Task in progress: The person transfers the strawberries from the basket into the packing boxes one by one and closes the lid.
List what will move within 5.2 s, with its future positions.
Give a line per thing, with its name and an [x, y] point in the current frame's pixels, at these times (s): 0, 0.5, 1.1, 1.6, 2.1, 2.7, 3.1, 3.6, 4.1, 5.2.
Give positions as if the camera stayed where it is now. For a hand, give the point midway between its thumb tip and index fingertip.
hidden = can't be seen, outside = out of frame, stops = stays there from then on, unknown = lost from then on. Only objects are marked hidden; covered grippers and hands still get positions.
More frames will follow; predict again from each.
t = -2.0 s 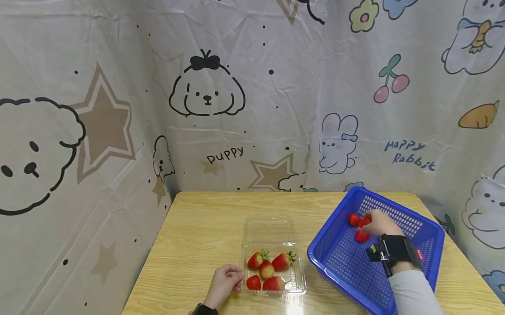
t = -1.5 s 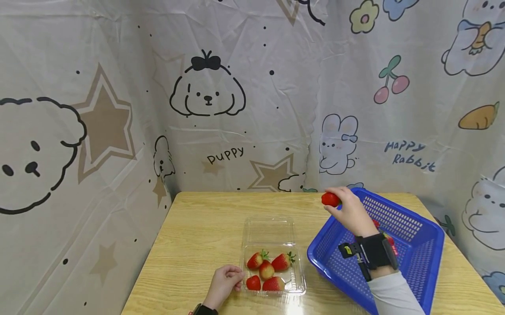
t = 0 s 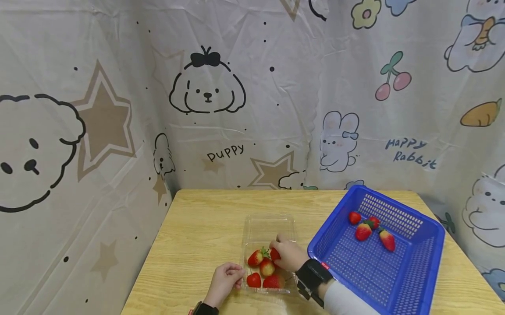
red and yellow leafy strawberry: [363, 232] [363, 232] [363, 232] [363, 232] [363, 232] [361, 231] [361, 232] [361, 223] [341, 201] [269, 256]
right hand: [266, 251] [265, 254] [266, 238] [313, 183] [348, 202] [350, 227] [350, 230] [348, 224] [326, 200] [258, 255]

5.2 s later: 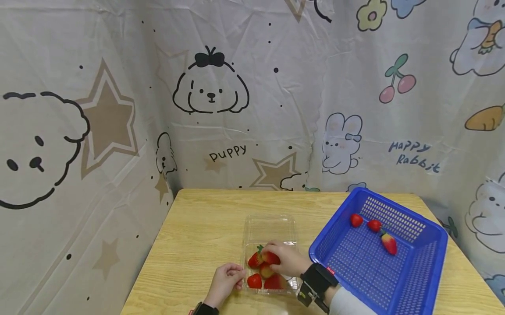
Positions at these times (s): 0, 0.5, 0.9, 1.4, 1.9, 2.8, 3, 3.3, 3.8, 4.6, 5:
long red and yellow strawberry: [389, 243] [389, 243] [389, 243] [389, 243] [389, 243] [384, 238] [385, 240] [384, 242] [380, 214] [302, 224] [286, 255]
right hand: [260, 256] [260, 266] [260, 266] [276, 233] [342, 196] [370, 237] [373, 238] [373, 239] [365, 211] [291, 220] [275, 249]

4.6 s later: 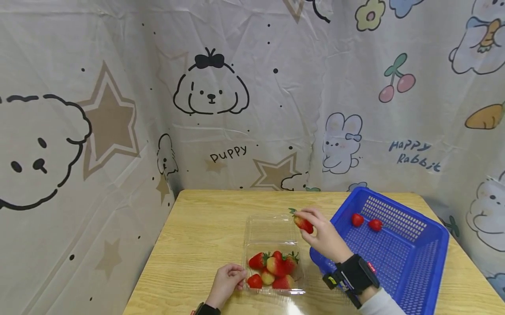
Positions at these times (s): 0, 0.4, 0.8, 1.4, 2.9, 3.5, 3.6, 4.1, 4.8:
long red and yellow strawberry: [303, 224] [287, 255] [288, 268] [287, 270] [293, 269] stops
small red strawberry: [357, 220] [357, 220] [357, 220] [357, 220] [357, 220] [352, 223] [353, 223] [356, 220] [331, 188]
right hand: [291, 220] [275, 249] [276, 263] [276, 265] [344, 214] [342, 221] [343, 222] [344, 219] [319, 189]

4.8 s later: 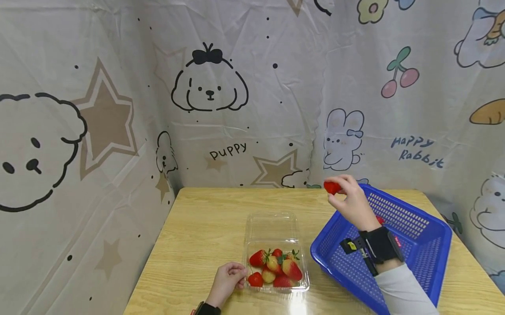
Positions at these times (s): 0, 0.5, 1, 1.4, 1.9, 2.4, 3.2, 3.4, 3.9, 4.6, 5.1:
small red strawberry: [332, 186] [276, 226] [262, 266] [259, 276] [260, 278] [266, 277] stops
small red strawberry: [380, 220] [380, 220] [380, 220] [380, 220] [380, 220] [380, 220] [380, 220] [380, 220] [374, 223] [366, 225] [321, 210]
right hand: [320, 187] [268, 227] [251, 265] [250, 274] [252, 272] [300, 195] [357, 209] [359, 215] [363, 224] [355, 226] [307, 212]

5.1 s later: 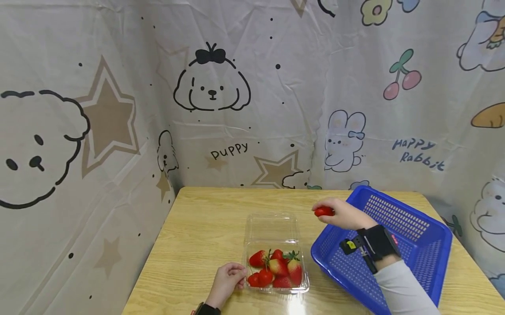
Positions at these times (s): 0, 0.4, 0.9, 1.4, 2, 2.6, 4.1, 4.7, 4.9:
small red strawberry: [324, 211] [271, 234] [252, 262] [254, 266] [256, 263] stops
right hand: [308, 212] [260, 235] [243, 262] [247, 266] [246, 258] [274, 194] [291, 198] [297, 233] [296, 245]

